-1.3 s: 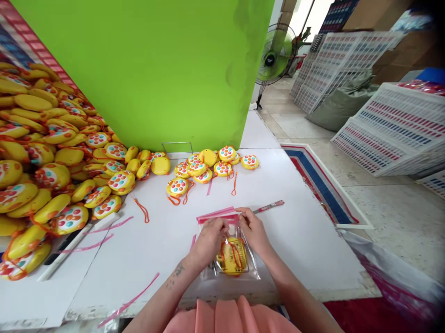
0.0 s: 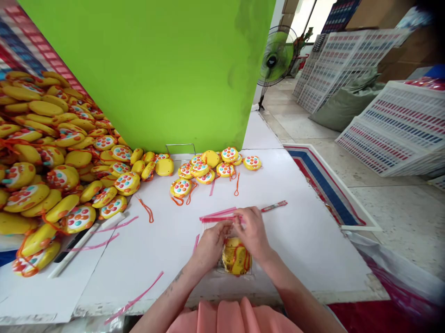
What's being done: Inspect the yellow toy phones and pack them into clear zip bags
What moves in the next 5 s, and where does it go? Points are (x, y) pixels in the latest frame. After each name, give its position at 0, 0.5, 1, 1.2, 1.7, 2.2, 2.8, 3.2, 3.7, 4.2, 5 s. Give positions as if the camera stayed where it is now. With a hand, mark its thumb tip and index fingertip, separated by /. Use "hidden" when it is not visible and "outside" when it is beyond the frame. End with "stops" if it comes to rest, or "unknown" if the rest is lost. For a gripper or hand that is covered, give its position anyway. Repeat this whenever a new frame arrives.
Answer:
yellow duck toy phone: (236, 256) (231, 251) (231, 249) (233, 248) (235, 251) (334, 172) hidden hidden hidden hidden hidden
yellow duck toy phone: (252, 163) (252, 163) (252, 163) (252, 163) (252, 163) (252, 163) (245, 175) (251, 201) (234, 215) (233, 230) (228, 252)
clear plastic bag: (232, 252) (227, 247) (228, 245) (230, 248) (232, 250) (333, 172) hidden hidden hidden hidden hidden
pink peel-off strip: hidden (300, 251) (310, 265) stops
left hand: (227, 229)/(233, 225) (220, 224)/(220, 225) (216, 225)/(219, 223) (215, 229)/(219, 228) (217, 224)/(213, 238) (225, 232)/(226, 229) (224, 231)/(227, 231) (224, 233)/(231, 220) (229, 233)/(234, 230) (225, 226)/(230, 229) (217, 225)/(214, 214)
right hand: (242, 217)/(236, 212) (315, 226)/(308, 213) (244, 225)/(238, 221) (251, 228)/(246, 226) (253, 225)/(251, 222) (268, 171)/(272, 158) (243, 184)/(241, 174) (254, 203)/(252, 192) (238, 214)/(239, 203) (244, 213)/(239, 210) (249, 222)/(244, 212)

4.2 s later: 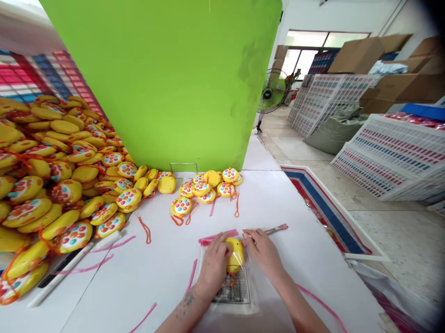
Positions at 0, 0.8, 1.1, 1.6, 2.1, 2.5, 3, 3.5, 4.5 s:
yellow duck toy phone: (234, 254) (229, 280) (234, 280) (237, 285) (234, 279) (234, 279) (236, 284) (246, 269) hidden
clear plastic bag: (231, 274) (227, 275) (230, 275) (232, 279) (230, 275) (230, 276) (231, 285) (240, 271) hidden
clear plastic bag: hidden hidden hidden hidden hidden hidden hidden (222, 291) (224, 274)
pink peel-off strip: hidden hidden hidden (233, 244) (310, 287) (306, 282) stops
left hand: (225, 250)/(231, 253) (218, 248)/(215, 237) (223, 250)/(226, 251) (225, 254)/(231, 248) (220, 248)/(221, 250) (219, 253)/(221, 252) (215, 260)/(217, 265) (219, 255)/(219, 248) (220, 258)/(222, 252)
right hand: (245, 236)/(240, 233) (251, 246)/(246, 235) (239, 247)/(232, 234) (246, 239)/(240, 231) (312, 256)/(300, 243) (242, 252)/(238, 249) (260, 257)/(256, 261) (264, 243)/(260, 234) (229, 172)/(234, 169)

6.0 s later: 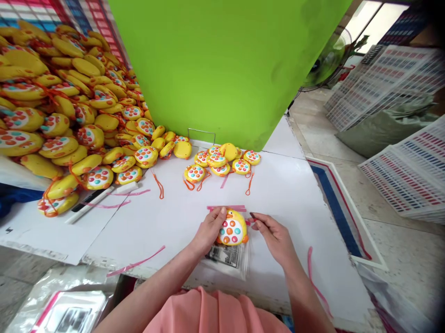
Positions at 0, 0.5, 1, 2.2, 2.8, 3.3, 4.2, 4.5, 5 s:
yellow duck toy phone: (232, 228) (227, 233) (226, 237) (227, 237) (231, 249) (218, 268) (217, 265) stops
slim craft knife: (256, 220) (249, 223) (252, 235) (259, 233) (258, 247) (244, 265) (252, 258) stops
left hand: (227, 209)/(232, 214) (222, 207)/(228, 218) (226, 211)/(226, 225) (228, 211)/(224, 227) (232, 217)/(233, 236) (224, 241)/(224, 261) (226, 246)/(216, 261) stops
right hand: (257, 222)/(253, 216) (251, 226)/(246, 217) (244, 233)/(238, 230) (247, 236)/(237, 237) (252, 247)/(244, 246) (236, 263)/(232, 268) (240, 264)/(234, 272) stops

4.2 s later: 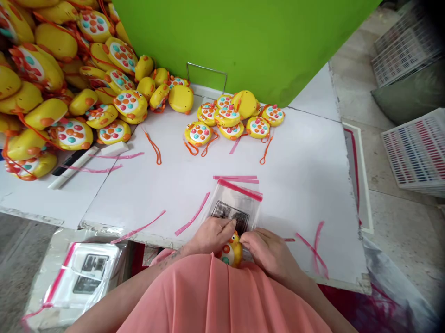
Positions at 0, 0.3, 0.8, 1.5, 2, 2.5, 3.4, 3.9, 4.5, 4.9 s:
yellow duck toy phone: (229, 250) (229, 251) (229, 249) (229, 252) (229, 252) (229, 252) (227, 247) (234, 232) (234, 231) (231, 229)
slim craft knife: (268, 240) (267, 240) (267, 241) (267, 242) (268, 245) (268, 244) (257, 236) (248, 202) (254, 202) (252, 215)
left hand: (236, 221)/(224, 235) (236, 221)/(223, 235) (236, 221)/(223, 236) (236, 221)/(223, 236) (236, 221)/(223, 236) (236, 222)/(223, 236) (229, 215)/(225, 234) (246, 239)/(237, 209) (241, 234)/(234, 206) (241, 234)/(233, 204)
right hand: (251, 241)/(244, 248) (251, 243)/(243, 249) (251, 243)/(244, 250) (252, 245)/(245, 253) (251, 244)/(245, 252) (252, 244)/(246, 253) (254, 235)/(250, 236) (246, 202)/(243, 200) (250, 204)/(249, 190) (237, 205)/(228, 188)

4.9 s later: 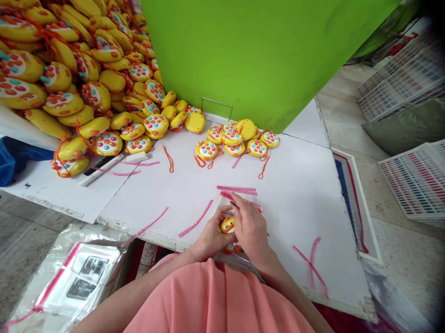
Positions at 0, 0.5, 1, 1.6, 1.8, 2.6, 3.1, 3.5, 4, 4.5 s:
yellow duck toy phone: (232, 232) (235, 237) (235, 237) (233, 234) (243, 227) (250, 202) (245, 217) (245, 215) (238, 246) (238, 234)
clear plastic bag: (234, 224) (234, 224) (234, 224) (234, 224) (234, 224) (236, 231) (236, 232) (238, 234) (237, 237) (234, 229)
slim craft knife: (250, 220) (278, 215) stops
left hand: (240, 237)/(234, 210) (241, 240)/(232, 210) (242, 240)/(234, 209) (240, 230)/(229, 206) (245, 217)/(242, 200) (240, 216)/(245, 215) (241, 212)/(248, 206) (245, 220)/(249, 210) (247, 225)/(246, 224) (226, 198)/(221, 190)
right hand: (237, 209)/(230, 194) (268, 203)/(264, 192) (248, 213)/(245, 200) (254, 233)/(239, 215) (255, 236)/(245, 218) (256, 200)/(256, 187) (253, 199)/(245, 194) (261, 211)/(256, 202) (258, 212)/(258, 198) (263, 211)/(262, 199)

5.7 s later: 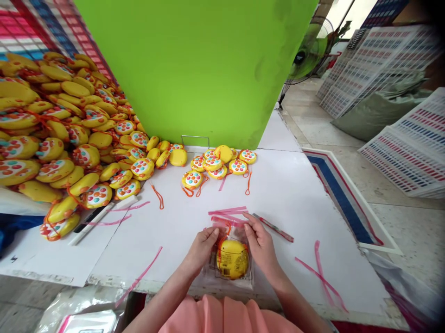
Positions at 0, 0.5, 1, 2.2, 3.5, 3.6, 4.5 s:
yellow duck toy phone: (232, 258) (238, 260) (243, 265) (238, 252) (239, 253) (239, 251) (237, 257)
pink peel-off strip: hidden hidden (227, 218) (327, 259) stops
left hand: (222, 229)/(227, 232) (220, 228)/(226, 231) (230, 233)/(234, 231) (224, 227)/(227, 226) unknown
right hand: (247, 227)/(243, 215) (241, 230)/(234, 219) (242, 230)/(234, 218) (331, 239)/(322, 228) (259, 232)/(252, 233) (257, 231)/(250, 221) (253, 233)/(245, 244)

